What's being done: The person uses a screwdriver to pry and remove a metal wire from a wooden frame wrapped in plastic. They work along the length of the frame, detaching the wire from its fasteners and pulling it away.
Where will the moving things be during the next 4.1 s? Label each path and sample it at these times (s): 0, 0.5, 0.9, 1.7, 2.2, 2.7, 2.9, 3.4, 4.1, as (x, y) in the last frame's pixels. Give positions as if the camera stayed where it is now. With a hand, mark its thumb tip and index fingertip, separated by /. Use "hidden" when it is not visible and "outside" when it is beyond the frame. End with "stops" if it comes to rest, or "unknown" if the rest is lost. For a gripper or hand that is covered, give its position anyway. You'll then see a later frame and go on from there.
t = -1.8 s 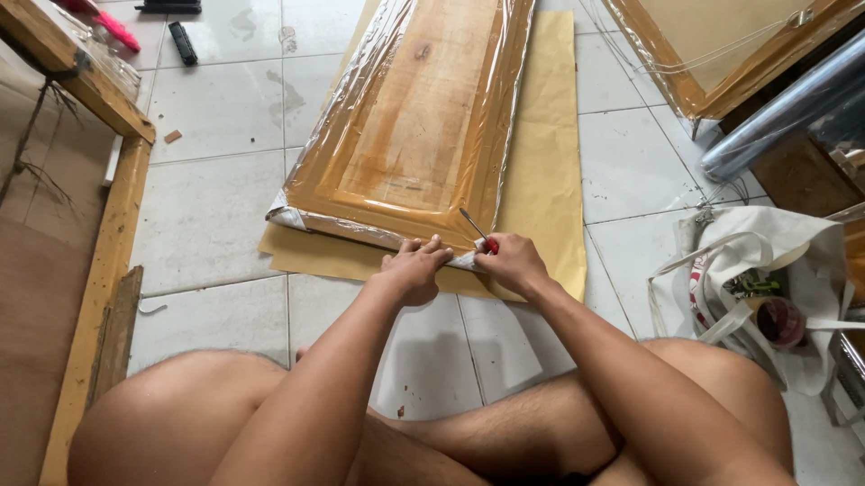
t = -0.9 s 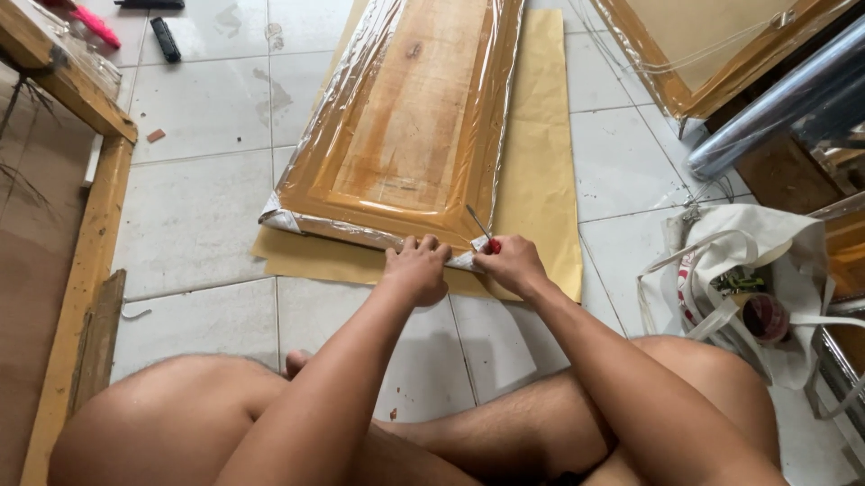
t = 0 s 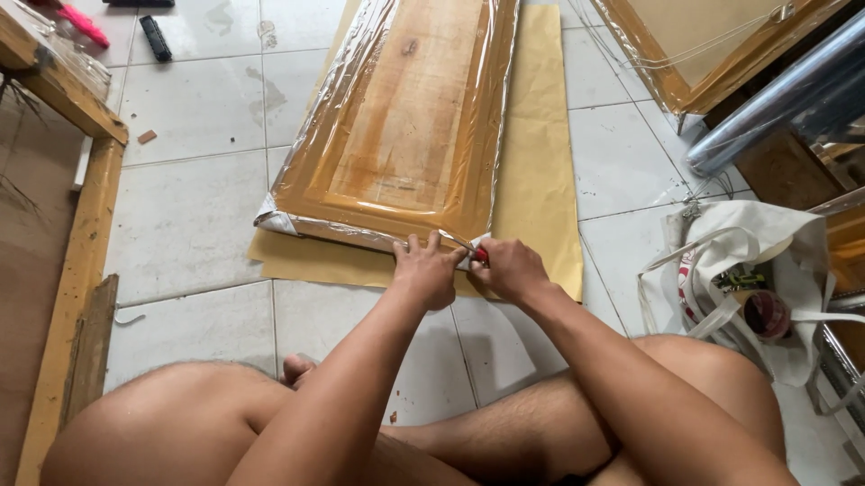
red-handled screwdriver: (478, 252) (495, 240) (483, 248) (479, 247) (478, 245) (479, 242) (480, 244) (474, 247) (529, 197)
right hand: (475, 266)/(483, 266) (482, 258)/(485, 257) (474, 259)/(480, 261) (471, 270)/(471, 269) (479, 254)/(481, 253) (478, 250)/(482, 257) (480, 260)/(482, 264) (468, 265)/(476, 266) (518, 202)/(515, 214)

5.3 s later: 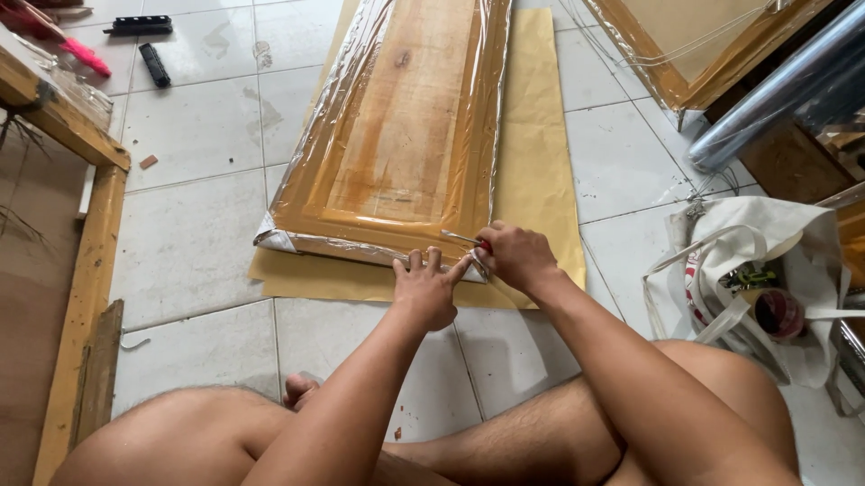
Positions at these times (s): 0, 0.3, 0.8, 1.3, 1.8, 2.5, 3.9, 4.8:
red-handled screwdriver: (481, 244) (491, 238) (491, 241) (490, 240) (495, 238) (493, 239) (497, 231) (505, 229)
right hand: (480, 251)/(484, 248) (484, 247)/(492, 249) (485, 252)/(488, 248) (489, 249)/(497, 254) (490, 252)/(499, 260) (488, 250)/(496, 256) (488, 243)/(495, 246) (500, 244)/(504, 242)

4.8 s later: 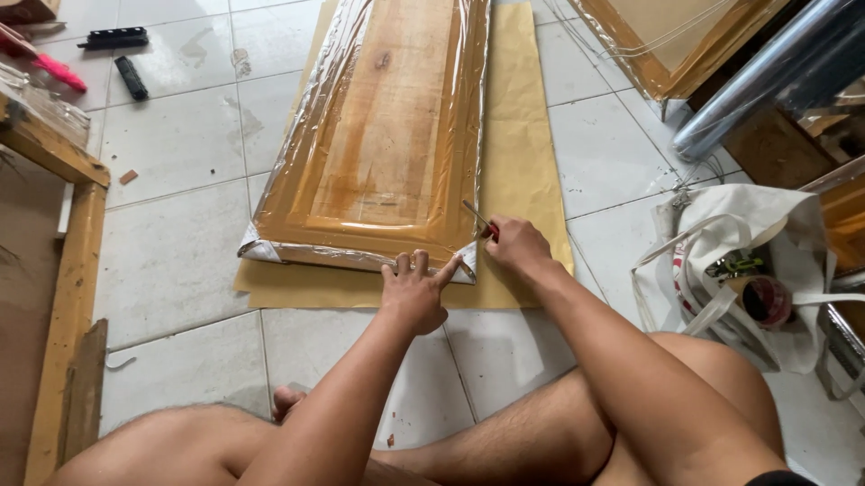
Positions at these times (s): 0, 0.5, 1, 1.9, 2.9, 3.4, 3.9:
red-handled screwdriver: (491, 228) (475, 244) (498, 234) (511, 267) (496, 251) (533, 246) (594, 209)
long plastic-wrapped wooden frame: (378, 112) (378, 112) (378, 112) (378, 112) (383, 115) (405, 104) (445, 95)
white paper corner protector: (465, 263) (465, 263) (476, 272) (578, 273) stops
left hand: (440, 310)/(455, 258) (451, 305)/(456, 260) (444, 302)/(453, 307) (439, 315)/(461, 274) (438, 289)/(430, 253) (435, 253)/(411, 226) (400, 267)/(372, 238)
right hand: (485, 244)/(490, 242) (467, 252)/(465, 249) (481, 260)/(487, 246) (511, 269)/(506, 258) (485, 272)/(489, 268) (503, 255)/(514, 250) (575, 215)/(583, 213)

